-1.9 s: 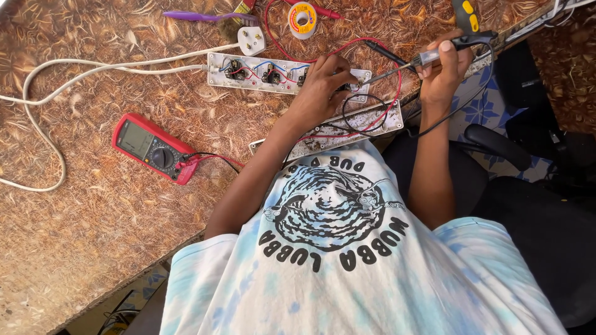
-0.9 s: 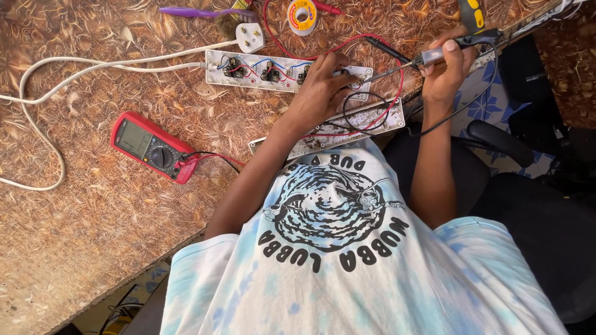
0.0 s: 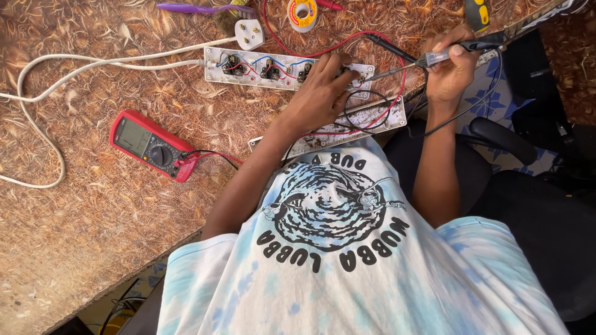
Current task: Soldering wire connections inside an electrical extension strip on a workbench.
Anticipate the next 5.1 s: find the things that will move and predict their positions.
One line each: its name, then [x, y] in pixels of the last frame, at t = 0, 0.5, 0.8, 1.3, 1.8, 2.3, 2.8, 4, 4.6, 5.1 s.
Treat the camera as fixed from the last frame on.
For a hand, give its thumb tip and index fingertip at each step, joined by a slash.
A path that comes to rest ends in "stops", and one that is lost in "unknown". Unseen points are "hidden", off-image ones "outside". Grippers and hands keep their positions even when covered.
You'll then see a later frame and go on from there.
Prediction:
soldering iron: [432, 59] [432, 59] [432, 59] [432, 61] [433, 59] [422, 33] [395, 11] outside outside outside
right hand: [449, 47]/[442, 50] [448, 47]/[440, 52] [448, 50]/[441, 52] [447, 53]/[438, 54] [447, 50]/[440, 51] [433, 40]/[430, 30] [410, 14]/[405, 5] outside outside outside

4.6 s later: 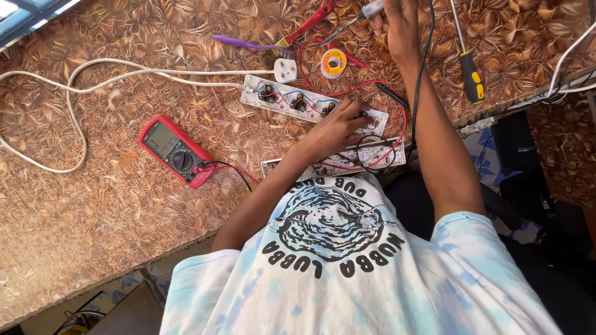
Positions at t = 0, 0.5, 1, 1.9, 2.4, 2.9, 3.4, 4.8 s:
soldering iron: [371, 9] [376, 7] [465, 86] [439, 131] [437, 131] [438, 132] [442, 125] [438, 117]
right hand: outside outside [500, 80]/[469, 80] [463, 128]/[444, 127] [460, 127]/[444, 127] [459, 129]/[446, 128] [461, 119]/[450, 117] [454, 112]/[446, 114]

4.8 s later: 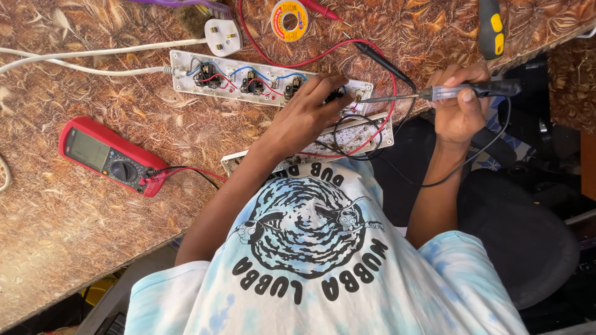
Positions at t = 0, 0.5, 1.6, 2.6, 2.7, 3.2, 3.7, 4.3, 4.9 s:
right hand: [461, 89]/[450, 87] [465, 88]/[452, 87] [477, 84]/[460, 84] [477, 85]/[460, 83] [477, 85]/[461, 83] [464, 86]/[450, 84] stops

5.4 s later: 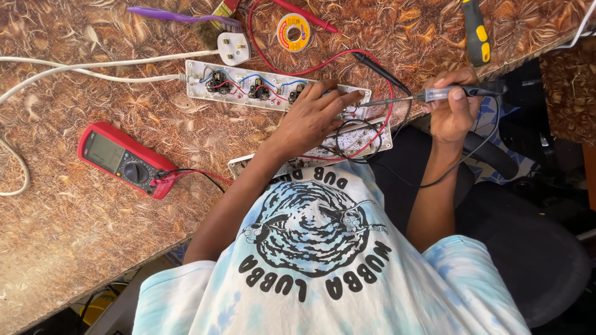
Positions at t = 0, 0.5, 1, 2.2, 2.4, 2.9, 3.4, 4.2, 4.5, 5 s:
soldering iron: [432, 95] [433, 94] [433, 95] [438, 93] [438, 93] [436, 94] [436, 94] [473, 88] [475, 87] [477, 85]
right hand: [457, 89]/[442, 86] [458, 89]/[443, 85] [459, 88]/[443, 85] [468, 87]/[450, 84] [468, 87]/[449, 84] [463, 87]/[447, 84] [463, 87]/[446, 84] [501, 84]/[477, 84] [503, 83]/[480, 81] [502, 81]/[481, 80]

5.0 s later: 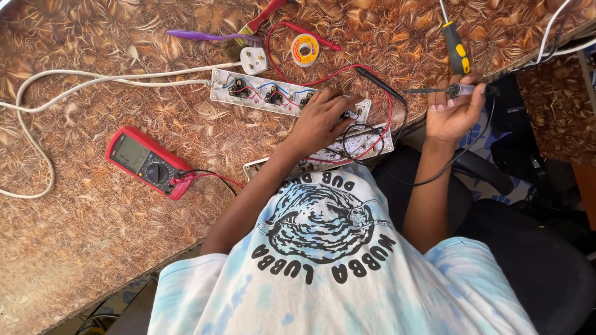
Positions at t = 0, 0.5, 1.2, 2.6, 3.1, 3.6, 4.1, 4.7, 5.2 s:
soldering iron: [460, 90] [458, 91] [457, 91] [442, 96] [424, 100] stops
left hand: [356, 120]/[361, 99] [354, 120]/[363, 96] [347, 113]/[356, 106] [346, 127]/[349, 106] stops
right hand: [481, 85]/[463, 86] [483, 89]/[466, 84] [483, 89]/[464, 85] [462, 91]/[449, 93] [438, 93]/[428, 94] stops

